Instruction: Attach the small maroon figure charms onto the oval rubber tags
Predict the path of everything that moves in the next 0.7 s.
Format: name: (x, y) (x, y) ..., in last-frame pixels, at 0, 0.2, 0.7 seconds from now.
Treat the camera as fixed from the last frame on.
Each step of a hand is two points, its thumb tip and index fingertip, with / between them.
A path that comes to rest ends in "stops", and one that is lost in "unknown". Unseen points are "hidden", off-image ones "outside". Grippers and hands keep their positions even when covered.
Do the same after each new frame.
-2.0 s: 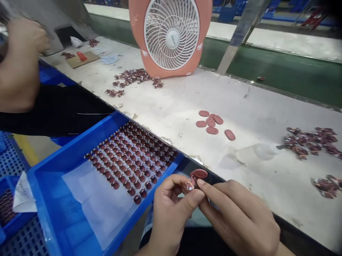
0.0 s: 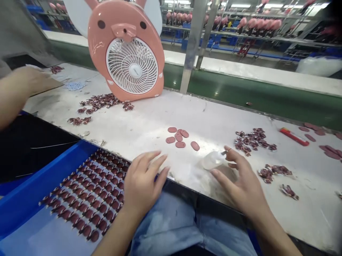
clear needle-tip glue bottle: (212, 160) (212, 160) (219, 204)
maroon oval rubber tag: (180, 144) (181, 145) (193, 203)
left hand: (165, 169)/(166, 157) (191, 170)/(186, 149) (184, 212)/(200, 206)
right hand: (213, 169)/(225, 148) (208, 168)/(211, 154) (206, 205)/(206, 201)

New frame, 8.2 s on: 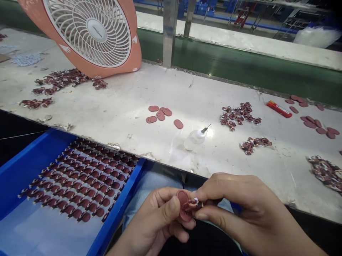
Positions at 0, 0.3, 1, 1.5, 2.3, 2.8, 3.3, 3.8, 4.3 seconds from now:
maroon oval rubber tag: (184, 205) (182, 204) (181, 212) (179, 205) (176, 195) (177, 194) (173, 196) (161, 194) (155, 193)
small maroon figure charm: (193, 204) (190, 204) (191, 233) (187, 221) (182, 205) (182, 205) (179, 203) (163, 195) (162, 196)
left hand: (182, 195)/(190, 207) (182, 193)/(191, 205) (181, 214)/(189, 208) unknown

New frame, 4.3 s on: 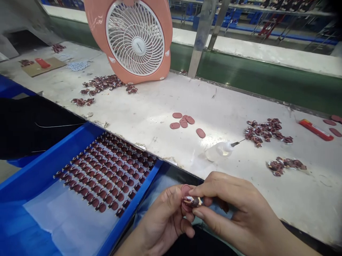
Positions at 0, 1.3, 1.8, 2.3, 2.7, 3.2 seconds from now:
clear needle-tip glue bottle: (220, 151) (220, 151) (220, 151) (220, 151) (218, 151) (256, 181)
maroon oval rubber tag: (187, 197) (104, 220) (106, 217) (105, 216) hidden hidden
small maroon figure charm: (193, 201) (101, 223) (103, 219) hidden hidden hidden
maroon oval rubber tag: (200, 133) (200, 133) (200, 133) (200, 133) (200, 133) (196, 185)
left hand: (182, 187)/(196, 198) (103, 220)/(104, 225) (104, 214)/(106, 216) (105, 205)/(104, 202) (202, 145)/(205, 130) (199, 179)/(201, 183)

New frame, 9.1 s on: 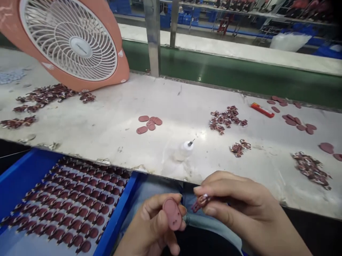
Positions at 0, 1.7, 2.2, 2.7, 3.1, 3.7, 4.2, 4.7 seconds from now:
maroon oval rubber tag: hidden (167, 220) (163, 218) (160, 217) (162, 211) (155, 212) (156, 214) (152, 217)
small maroon figure charm: (201, 203) (177, 239) (173, 236) (169, 234) (170, 222) (163, 224) (163, 220) (158, 223)
right hand: (204, 206)/(197, 199) (183, 238)/(172, 240) unknown

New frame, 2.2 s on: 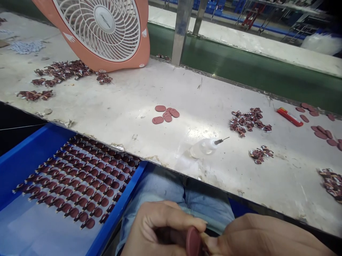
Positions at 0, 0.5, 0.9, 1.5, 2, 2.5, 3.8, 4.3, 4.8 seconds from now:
maroon oval rubber tag: (188, 217) (185, 215) (184, 208) (175, 208) (175, 209) (171, 213) (85, 242) (92, 237) hidden
small maroon figure charm: (201, 240) (197, 236) (193, 222) (184, 222) (183, 218) (178, 220) (81, 246) (88, 239) hidden

